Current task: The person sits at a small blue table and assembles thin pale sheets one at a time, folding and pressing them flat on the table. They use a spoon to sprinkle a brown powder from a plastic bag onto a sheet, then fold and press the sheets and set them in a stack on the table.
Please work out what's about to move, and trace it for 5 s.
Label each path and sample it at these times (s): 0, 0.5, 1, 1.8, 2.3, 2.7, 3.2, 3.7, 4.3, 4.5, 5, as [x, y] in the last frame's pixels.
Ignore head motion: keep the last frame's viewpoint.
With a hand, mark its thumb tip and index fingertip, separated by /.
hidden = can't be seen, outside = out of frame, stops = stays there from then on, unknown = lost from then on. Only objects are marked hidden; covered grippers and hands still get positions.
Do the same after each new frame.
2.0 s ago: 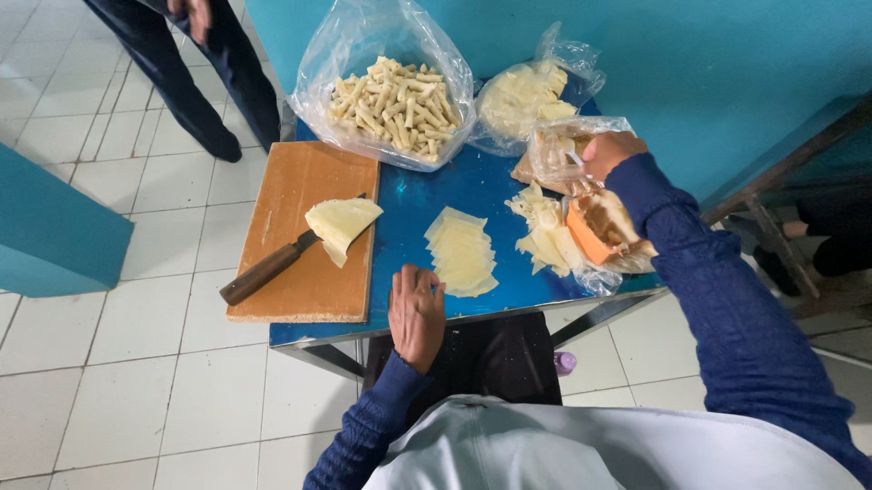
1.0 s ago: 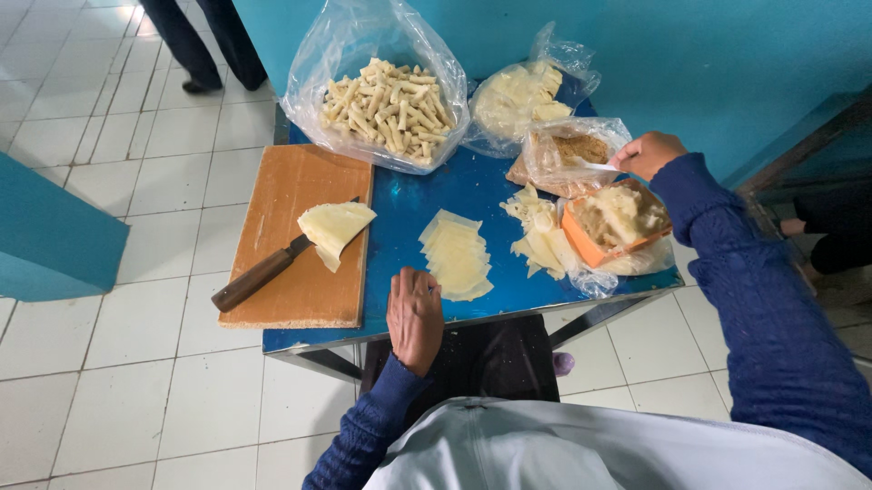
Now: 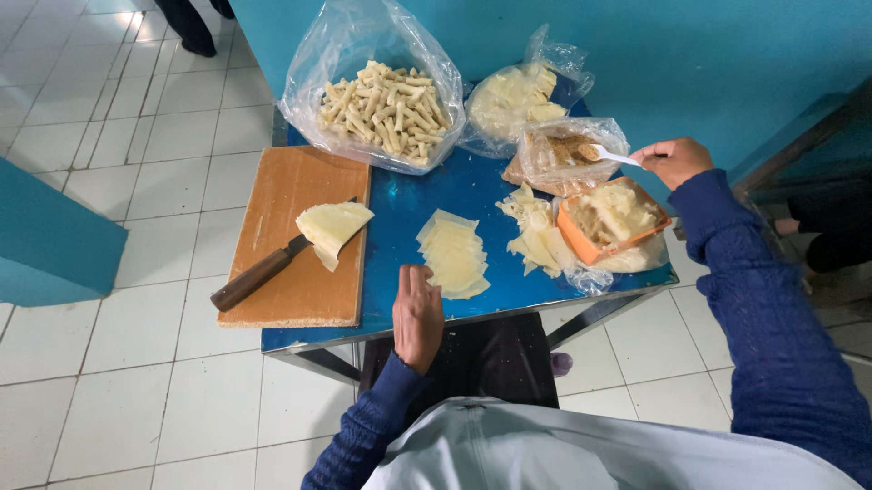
white plastic spoon: [614, 157] [621, 162] [624, 162] [494, 272] [488, 278] [497, 275] [574, 188] [576, 177] [579, 164] stops
left hand: [435, 289]/[428, 274] [435, 288]/[429, 270] [434, 282]/[432, 270] [446, 286]/[429, 262] [450, 280]/[434, 256] [451, 279]/[436, 256] [456, 303]/[447, 267] [455, 305]/[451, 273] [467, 305]/[467, 273] [471, 305]/[473, 276] [468, 306]/[456, 274]
right hand: [640, 158]/[632, 158] [650, 167]/[642, 163] [653, 168]/[643, 163] [529, 271]/[522, 269] [521, 279]/[515, 276] [530, 279]/[525, 275] [609, 206]/[596, 198] [567, 192]/[562, 189] [488, 281]/[494, 276] [493, 279]/[489, 263] [482, 293]/[473, 279]

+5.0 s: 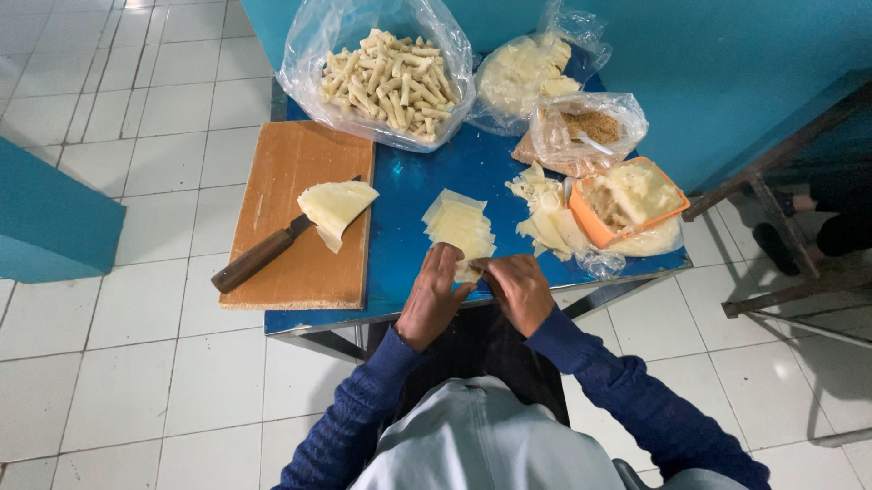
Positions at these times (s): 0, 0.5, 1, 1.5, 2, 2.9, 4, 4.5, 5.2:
thin pale pastry sheet: [469, 269] [470, 262] [467, 267] [466, 259] [467, 258] [465, 240] hidden hidden hidden
left hand: [472, 288]/[461, 256] [459, 262]/[462, 262] [464, 266]/[461, 263] [461, 256]/[458, 256] [458, 264]/[460, 254] [451, 262]/[439, 248] [445, 262]/[434, 260] stops
right hand: [488, 275]/[478, 261] [482, 259]/[479, 254] [473, 267]/[475, 259] [473, 260]/[475, 255] [479, 259]/[477, 248] [496, 254]/[472, 232] [538, 61]/[525, 47] [594, 147]/[603, 143] [606, 132]/[607, 128]

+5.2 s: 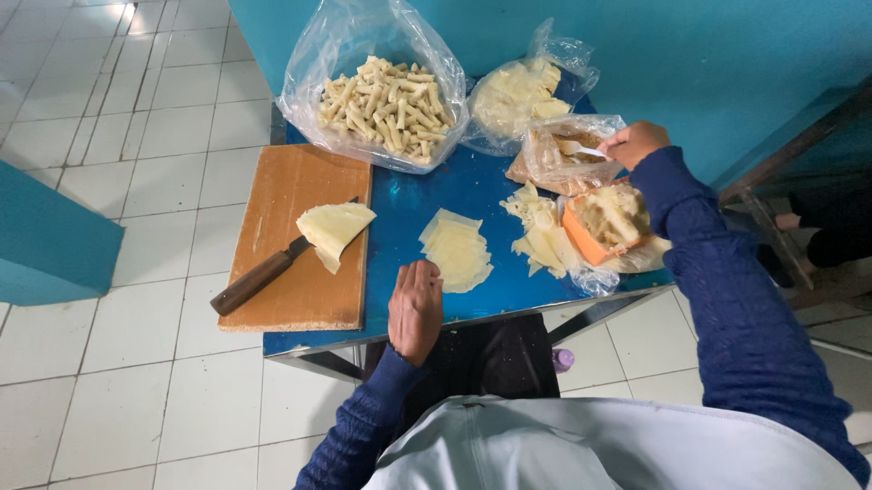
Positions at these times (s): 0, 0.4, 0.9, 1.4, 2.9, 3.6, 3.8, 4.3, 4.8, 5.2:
white plastic spoon: [586, 150] [592, 163] [490, 266] [477, 270] [580, 156] stops
left hand: [437, 280]/[433, 276] [435, 275]/[429, 268] [438, 273]/[430, 259] [445, 271]/[437, 249] [450, 281]/[449, 262] [450, 285]/[455, 267] [458, 290]/[453, 267] [452, 271]/[454, 270] [460, 281]/[458, 270] [457, 274]/[455, 264]
right hand: [598, 150]/[599, 146] [622, 172]/[613, 167] [510, 263]/[507, 261] [523, 276]/[502, 262] [496, 270]/[487, 260] [488, 283]/[477, 248] [483, 285]/[472, 257] [474, 261]/[473, 254] [471, 276]/[465, 267] [467, 274]/[469, 265]

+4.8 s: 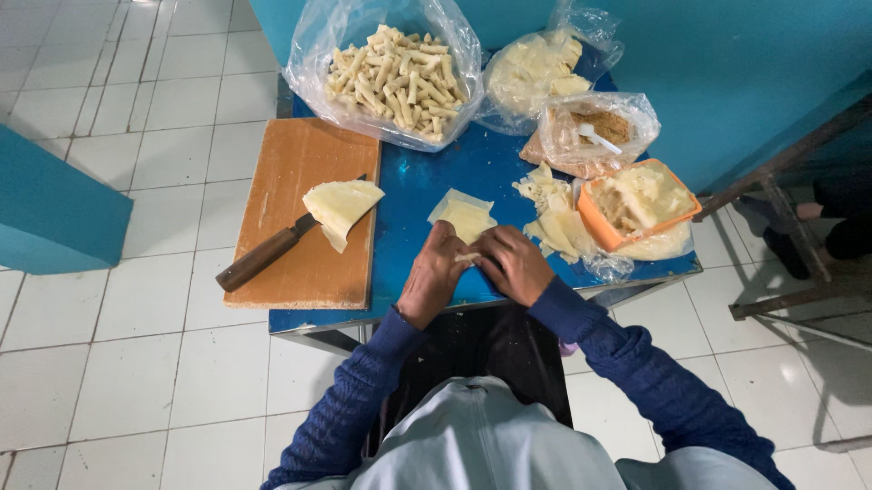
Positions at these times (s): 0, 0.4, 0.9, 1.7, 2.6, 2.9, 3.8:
thin pale pastry sheet: [469, 257] [469, 255] [469, 248] [464, 225] [460, 165] hidden hidden
thin pale pastry sheet: hidden hidden hidden hidden [472, 236] [472, 236] [508, 254]
left hand: [468, 263]/[466, 252] [465, 256]/[463, 246] [462, 244]/[463, 242] [448, 279]/[461, 255] [449, 277]/[462, 253] [447, 280]/[464, 256] [498, 266]/[488, 233]
right hand: [479, 259]/[472, 249] [475, 256]/[477, 248] [475, 253]/[475, 243] [486, 230]/[458, 196] [473, 158]/[460, 141] [519, 118]/[511, 115] [526, 242]/[520, 246]

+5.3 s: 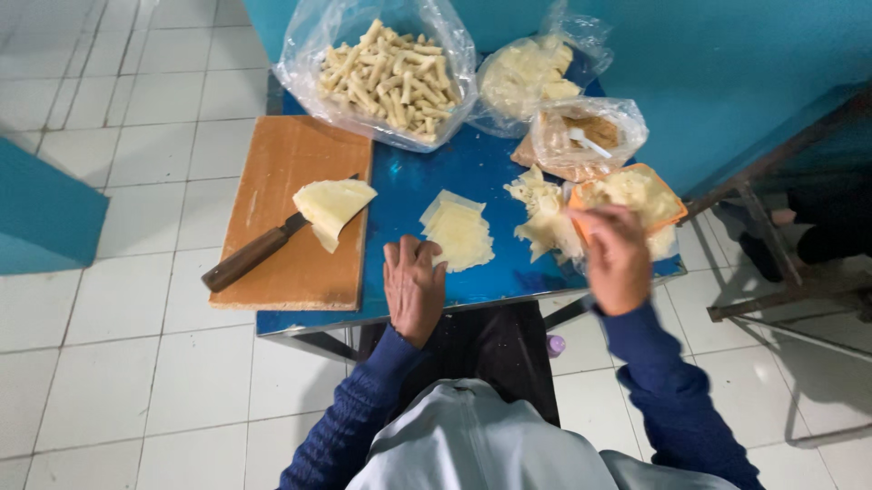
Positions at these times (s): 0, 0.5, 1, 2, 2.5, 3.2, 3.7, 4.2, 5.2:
white plastic spoon: [589, 142] [589, 142] [589, 142] [589, 142] [589, 142] [591, 130] [588, 133] [605, 134] [484, 246]
left hand: [442, 267]/[437, 252] [441, 267]/[434, 251] [441, 268]/[434, 252] [437, 286]/[450, 250] [450, 268]/[450, 248] [442, 258]/[438, 257] [445, 258]/[444, 248] [444, 259]/[438, 239] [451, 261]/[443, 238]
right hand: [598, 235]/[572, 212] [600, 246]/[607, 232] [603, 252]/[618, 228] [496, 251]/[456, 233] [546, 205]/[525, 191] [619, 143]/[612, 129] [606, 126]/[598, 130] [632, 141]/[627, 139] [525, 256]/[503, 240]

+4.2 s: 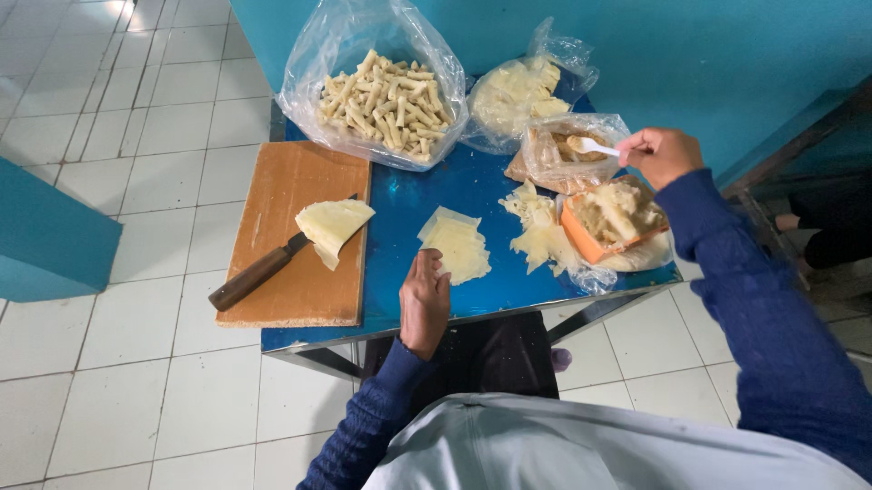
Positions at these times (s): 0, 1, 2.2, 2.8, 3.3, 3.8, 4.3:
white plastic spoon: [598, 147] [483, 259] [585, 157] stops
left hand: [445, 274]/[438, 255] [452, 276]/[443, 253] [455, 273]/[451, 256] [455, 273]/[453, 256] [467, 284]/[458, 262] [463, 283]/[460, 265] [454, 261]/[454, 260]
right hand: [626, 152]/[621, 151] [525, 268]/[502, 254] [496, 270]/[489, 260] [485, 262]/[490, 255] [486, 263]/[476, 251] [476, 263]/[476, 259] [469, 263]/[464, 257]

